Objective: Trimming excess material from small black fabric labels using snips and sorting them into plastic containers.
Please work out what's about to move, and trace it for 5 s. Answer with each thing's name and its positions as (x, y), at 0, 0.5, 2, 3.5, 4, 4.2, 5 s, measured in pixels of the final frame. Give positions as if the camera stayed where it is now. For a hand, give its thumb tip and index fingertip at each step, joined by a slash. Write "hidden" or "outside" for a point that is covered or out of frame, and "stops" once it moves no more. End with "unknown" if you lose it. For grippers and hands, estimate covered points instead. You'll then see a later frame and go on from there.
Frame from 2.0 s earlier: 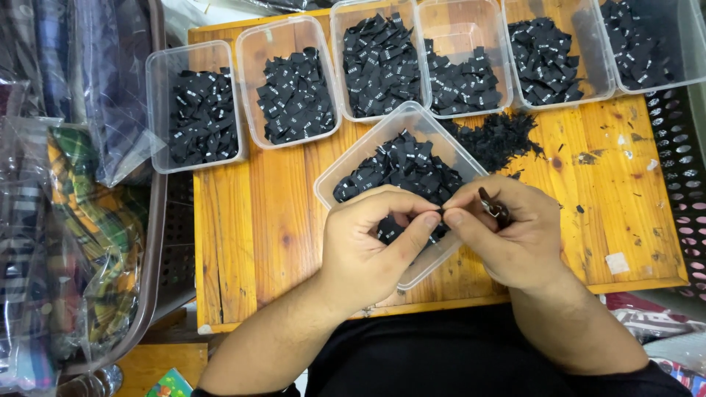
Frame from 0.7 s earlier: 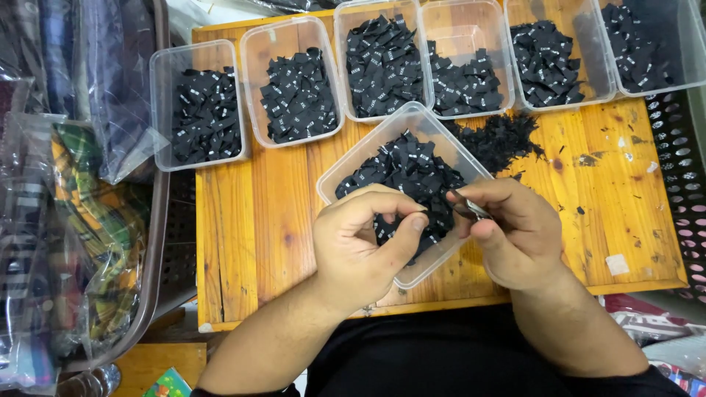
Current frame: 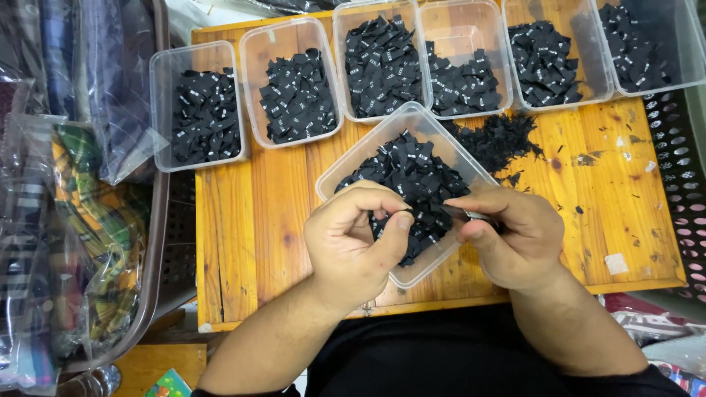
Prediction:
black metal thread snips: (468, 215) (473, 215) (484, 219) (490, 225) (489, 216) (490, 215) (488, 225)
small black fabric size label: (407, 210) (409, 202) (437, 224) (444, 223) stops
left hand: (408, 210)/(403, 215) (407, 202)/(405, 200) (430, 230)/(428, 226) (439, 230)/(441, 218) (428, 227)/(432, 212) (430, 225)/(432, 212) (427, 224)/(431, 219)
right hand: (468, 231)/(453, 206) (470, 219)/(454, 201) (449, 226)/(450, 216) (451, 229)/(456, 221) (454, 219)/(456, 215) (454, 219)/(459, 215) (449, 231)/(455, 217)

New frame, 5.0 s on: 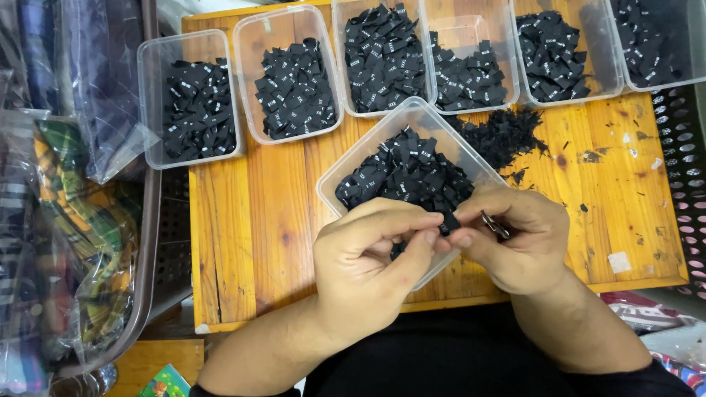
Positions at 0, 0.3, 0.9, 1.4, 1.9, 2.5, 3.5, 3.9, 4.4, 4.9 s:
black metal thread snips: (494, 226) (493, 229) (476, 219) (455, 234) (451, 235) (452, 236) (455, 242) (455, 240) (457, 240) (472, 240)
small black fabric size label: (448, 223) (446, 225) (431, 220) (426, 230) (425, 227) (426, 229) (431, 235) stops
left hand: (433, 228)/(438, 223) (454, 238)/(450, 211) (422, 224)/(423, 222) (419, 233)/(416, 230) (419, 231)/(413, 226) (423, 233)/(419, 227) (426, 240)/(421, 234) (425, 240)/(420, 234) (427, 241)/(423, 235) (429, 240)/(427, 237)
right hand: (453, 232)/(460, 217) (452, 227)/(458, 218) (486, 234)/(448, 216) (458, 252)/(441, 235) (451, 253)/(435, 236) (453, 252)/(439, 238) (457, 256)/(442, 247) (459, 256)/(443, 241) (457, 256)/(445, 240) (475, 254)/(461, 244)

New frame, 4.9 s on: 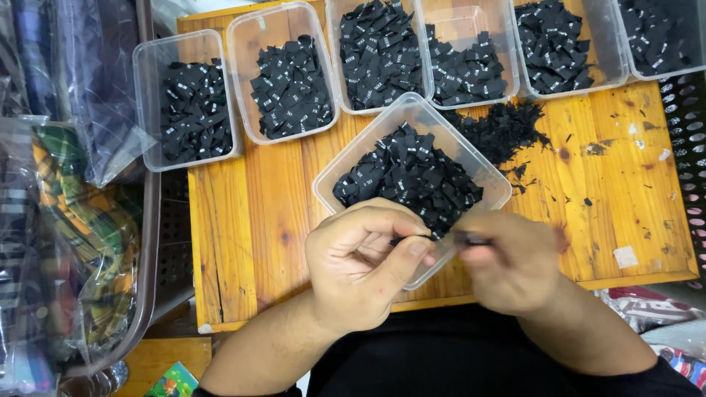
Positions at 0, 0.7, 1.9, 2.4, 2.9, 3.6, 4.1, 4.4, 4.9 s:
black metal thread snips: (469, 238) (562, 175) (496, 183) (489, 186) (506, 204) (492, 196) (492, 196) (496, 196) (495, 208)
small black fabric size label: (427, 237) (421, 203) (451, 233) (461, 248) (444, 211) stops
left hand: (422, 240)/(420, 236) (418, 209)/(415, 198) (443, 224)/(455, 212) (454, 233)/(468, 227) (432, 217)/(435, 205) (435, 218)/(435, 198) (437, 218)/(437, 203) (438, 220)/(438, 207) (438, 221)/(437, 211)
right hand: (472, 253)/(458, 242) (506, 182)/(498, 178) (470, 213)/(459, 225) (468, 220)/(464, 234) (457, 216)/(461, 211) (454, 208)/(459, 210) (453, 207)/(458, 211) (453, 210)/(458, 207) (451, 215)/(453, 211)

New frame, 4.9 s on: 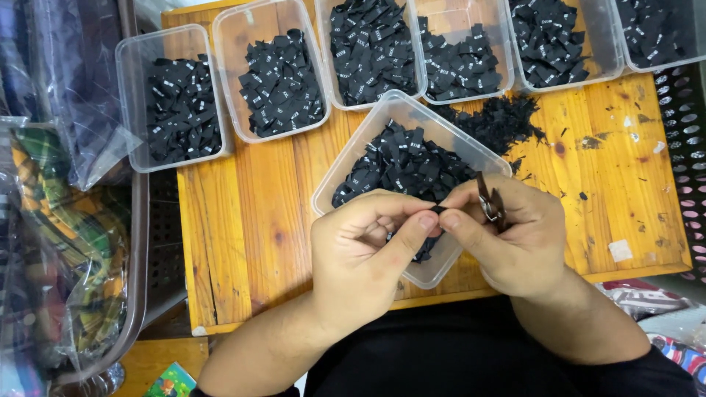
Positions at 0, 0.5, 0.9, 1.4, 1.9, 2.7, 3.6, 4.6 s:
black metal thread snips: (490, 205) (448, 220) (434, 230) (429, 232) (433, 232) (511, 241) (547, 247) (540, 246)
small black fabric size label: (438, 210) (416, 216) (406, 223) (401, 226) (405, 224) (507, 228) (561, 239) (557, 238)
left hand: (432, 220)/(430, 210) (414, 220)/(408, 218) (407, 223)/(401, 224) (404, 227)/(398, 224) (406, 225)/(401, 222) (507, 230)/(503, 231) (556, 239)/(556, 243) (549, 239)/(553, 242)
right hand: (445, 213)/(447, 209) (461, 236)/(447, 238) (442, 246)/(426, 237) (435, 248)/(422, 238) (439, 247)/(429, 237) (518, 252)/(501, 243) (559, 257)/(537, 261) (555, 258)/(534, 258)

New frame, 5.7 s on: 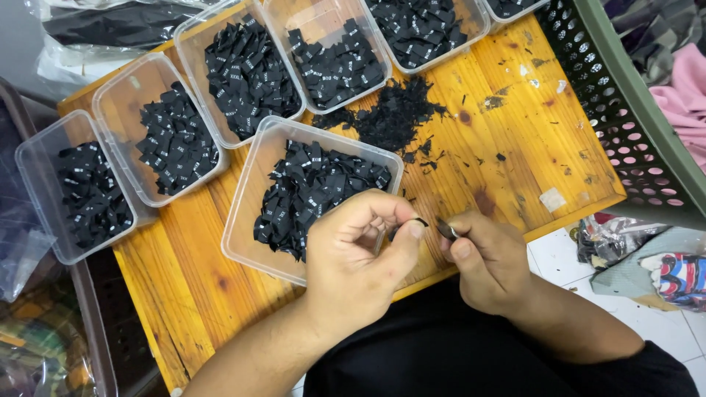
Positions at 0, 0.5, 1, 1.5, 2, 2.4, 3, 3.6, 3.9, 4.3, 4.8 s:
black metal thread snips: (448, 230) (438, 240) (438, 240) (465, 215) (460, 218) (458, 213) (456, 212) (460, 200) (469, 183) (547, 40) (547, 1)
small black fabric size label: (421, 222) (420, 232) (419, 233) (413, 234) (409, 233) (414, 216) (404, 211) (395, 207) (391, 202) (388, 206) (384, 204)
small black fabric size label: hidden hidden hidden hidden hidden hidden (421, 209) (425, 198) (430, 178) (507, 30) outside
left hand: (419, 222)/(414, 227) (419, 231)/(413, 233) (416, 234)/(411, 232) (409, 252)/(437, 238) (415, 238)/(415, 239) (404, 240)/(404, 214) (410, 225)/(399, 222) (409, 225)/(395, 217) (401, 215)/(389, 213) (395, 216)/(388, 219) (392, 214)/(379, 222)
right hand: (459, 241)/(444, 245) (448, 253)/(431, 252) (448, 250)/(432, 251) (464, 236)/(434, 226) (426, 245)/(430, 243) (422, 229)/(431, 231) (425, 224)/(430, 222) (429, 214)/(434, 219) (435, 194)/(443, 203) (515, 38)/(519, 48) (521, 0)/(522, 10)

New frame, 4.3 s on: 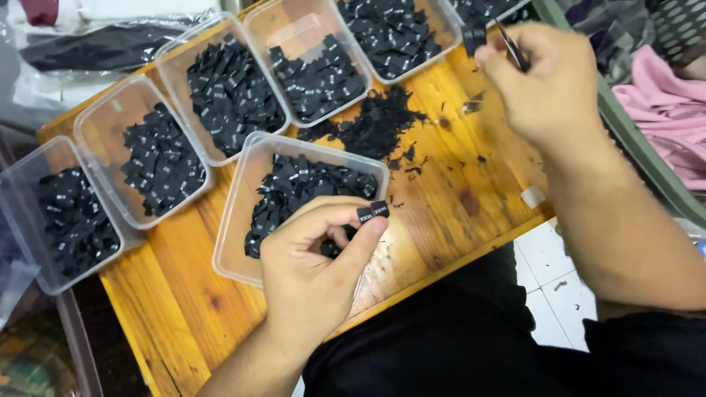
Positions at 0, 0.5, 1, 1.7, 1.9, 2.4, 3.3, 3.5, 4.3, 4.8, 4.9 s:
black metal thread snips: (512, 47) (510, 11) (446, 202) (418, 200) (427, 194) (439, 243) (431, 249) (431, 249) (429, 182) stops
small black fabric size label: (373, 212) (369, 210) (360, 205) (361, 213) (378, 229) (407, 261) (403, 265) (405, 264) (226, 130) hidden hidden
small black fabric size label: (474, 40) (484, 7) (407, 196) hidden hidden hidden hidden hidden hidden hidden hidden
left hand: (381, 221)/(374, 224) (377, 220)/(365, 228) (368, 215)/(362, 217) (366, 221)/(363, 220) (374, 241)/(376, 245) (404, 266)/(404, 276) (401, 267)/(400, 276) (403, 266)/(400, 276) (230, 133)/(224, 154) (206, 124)/(217, 104) (202, 121)/(207, 94)
right hand: (483, 47)/(487, 56) (486, 12)/(488, 21) (408, 211)/(415, 219) (384, 219)/(388, 209) (440, 206)/(413, 189) (438, 256)/(418, 247) (426, 260)/(411, 250) (426, 256)/(414, 253) (439, 192)/(424, 181) stops

